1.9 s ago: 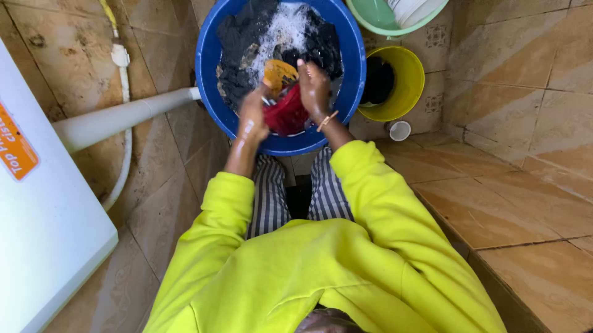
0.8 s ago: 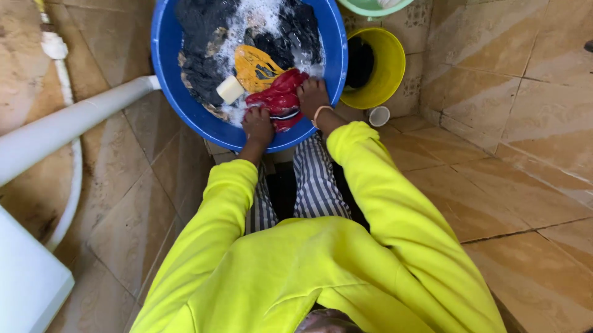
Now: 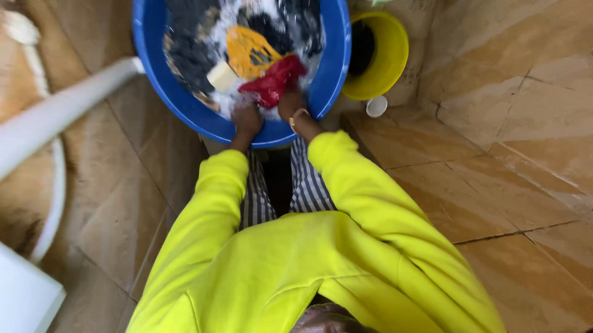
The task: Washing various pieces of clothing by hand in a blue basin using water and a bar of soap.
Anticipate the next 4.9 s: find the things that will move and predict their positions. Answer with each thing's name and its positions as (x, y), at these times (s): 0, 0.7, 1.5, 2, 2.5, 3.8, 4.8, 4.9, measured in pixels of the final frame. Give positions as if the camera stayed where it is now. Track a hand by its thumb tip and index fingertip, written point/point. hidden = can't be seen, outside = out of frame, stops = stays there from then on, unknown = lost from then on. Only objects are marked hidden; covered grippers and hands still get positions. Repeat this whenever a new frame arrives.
red garment with striped trim: (275, 81) (276, 117) (269, 111) (250, 127) (235, 151) (276, 129) (260, 122) (249, 117)
left hand: (256, 111)/(257, 103) (242, 115)/(259, 115) (229, 103)/(249, 109) (236, 88)/(245, 89) (222, 85)/(233, 91) (227, 94)/(251, 91) (202, 93)/(204, 100) (203, 94)/(209, 98)
right hand: (281, 102)/(280, 95) (240, 167)/(243, 153) (219, 157)/(221, 151) (250, 92)/(247, 81) (202, 181)/(210, 164) (222, 115)/(229, 99) (310, 66)/(305, 85) (284, 89)/(276, 103)

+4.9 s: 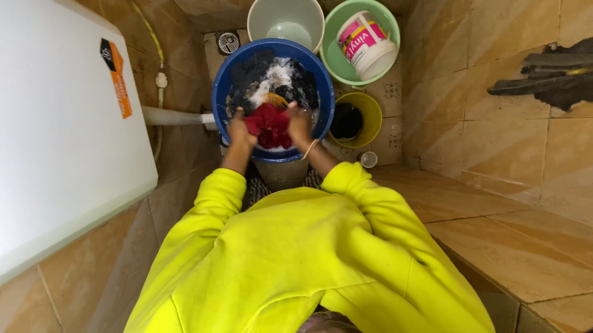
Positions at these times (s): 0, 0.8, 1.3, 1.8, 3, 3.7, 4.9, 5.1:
red garment with striped trim: (270, 125) (283, 136) (284, 117) (273, 120) (252, 140) (277, 127) (306, 107) (306, 104)
left hand: (243, 107)/(246, 111) (267, 122)/(273, 122) (253, 105)/(265, 114) (264, 112)/(273, 117) (266, 111)/(271, 109) (263, 107)/(266, 111) (264, 119)/(272, 119) (261, 123)/(269, 124)
right hand: (293, 106)/(288, 117) (271, 110)/(270, 120) (248, 137)/(250, 136) (263, 107)/(261, 95) (248, 138)/(253, 129) (287, 106)/(286, 113) (306, 121)/(309, 118) (299, 137)/(302, 123)

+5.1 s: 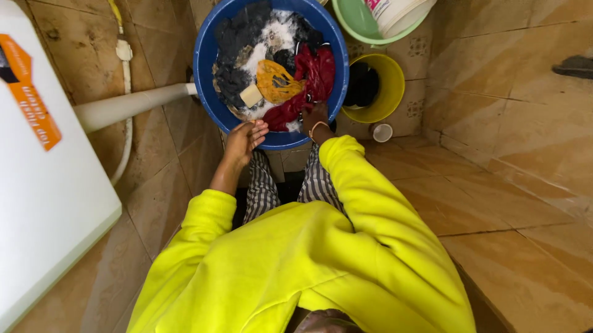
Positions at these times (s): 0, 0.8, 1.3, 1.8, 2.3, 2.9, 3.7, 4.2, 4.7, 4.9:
red garment with striped trim: (308, 85) (285, 103) (256, 142) (255, 123) (267, 114) (268, 137) (255, 119) (263, 92) (271, 114) (271, 119)
left hand: (252, 122)/(261, 122) (243, 132)/(251, 132) (229, 117)/(264, 115) (224, 92)/(229, 91) (261, 118)/(266, 126) (237, 136)/(266, 119) (271, 109)/(282, 97) (286, 110)/(290, 106) (283, 114)/(274, 111) (276, 123)/(264, 114)
right hand: (299, 126)/(303, 108) (276, 125)/(274, 114) (263, 173)/(253, 156) (296, 160)/(293, 135) (286, 103)/(256, 112) (284, 142)/(263, 136) (287, 170)/(273, 165) (267, 157)/(267, 147) (262, 158)/(262, 138) (272, 154)/(266, 153)

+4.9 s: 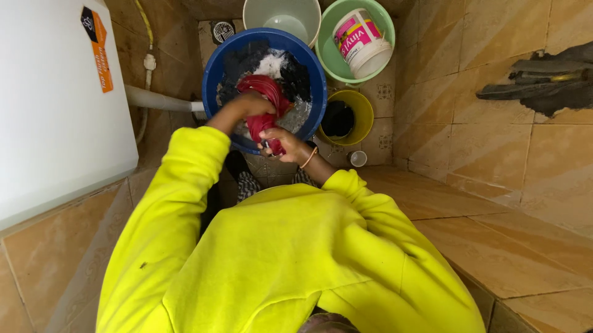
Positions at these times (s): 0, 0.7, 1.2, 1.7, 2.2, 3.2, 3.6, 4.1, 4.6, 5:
red garment with striped trim: (265, 108) (266, 98) (265, 97) (260, 102) (272, 132) (265, 106) (267, 95) (271, 122) (277, 115) (275, 132)
left hand: (269, 114)/(259, 109) (255, 104)/(293, 83) (285, 110)/(288, 110) (279, 116)/(279, 112) (286, 133)/(283, 124) (274, 81)/(275, 76) (274, 94)/(273, 92) (274, 106)/(273, 104) (288, 133)/(290, 116) (279, 105)/(284, 95)
right hand: (264, 134)/(259, 135) (292, 134)/(266, 139) (270, 140)/(266, 142) (261, 144)/(263, 148) (271, 112)/(264, 117) (261, 125)/(257, 124) (261, 128)/(262, 119) (264, 133)/(259, 127) (272, 107)/(265, 107) (273, 120)/(269, 123)

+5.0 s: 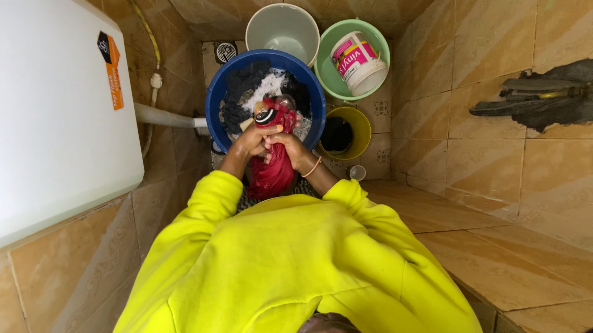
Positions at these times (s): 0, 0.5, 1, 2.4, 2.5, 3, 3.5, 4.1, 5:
red garment with striped trim: (274, 148) (279, 165) (276, 174) (282, 174) (280, 179) (279, 180) (344, 141) (337, 131) (337, 131)
left hand: (278, 122)/(283, 112) (291, 131)/(285, 122) (278, 127)/(269, 129) (277, 134)/(272, 133) (276, 139)/(273, 138) (272, 147)/(269, 141) (246, 156)/(246, 161) (245, 147)/(248, 149) (240, 145)/(244, 148)
right hand: (272, 136)/(269, 139) (263, 146)/(266, 151) (258, 150)/(260, 145) (263, 156)/(262, 155) (263, 160)/(262, 158) (268, 163)/(271, 163) (338, 135)/(344, 127) (301, 134)/(301, 136) (236, 129)/(245, 122)

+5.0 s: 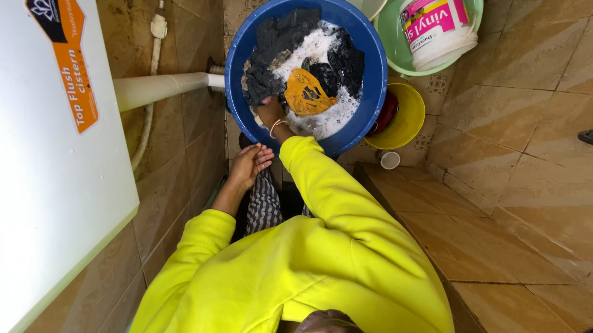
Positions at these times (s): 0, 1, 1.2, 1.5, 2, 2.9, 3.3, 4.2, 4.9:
small orange cloth: (307, 93) (316, 112) (308, 119) (291, 135) (304, 162) (281, 170) (290, 189) hidden (295, 190)
cream bar of soap: hidden hidden hidden hidden hidden (262, 190) (311, 139) (280, 150) hidden
left hand: (257, 144)/(262, 147) (262, 143)/(266, 145) (265, 142)/(269, 145) (273, 130)/(284, 138) (300, 140)/(306, 149) (270, 140)/(291, 137) (279, 148)/(297, 147) (264, 138)/(293, 128) (286, 149)/(296, 126)
right hand: (254, 108)/(266, 100) (319, 120)/(323, 113) (277, 145)/(295, 133) (267, 165)/(274, 160) (304, 132)/(306, 132) (255, 190)/(265, 180) (296, 142)/(307, 136) (264, 152)/(279, 144) (322, 105)/(318, 119)

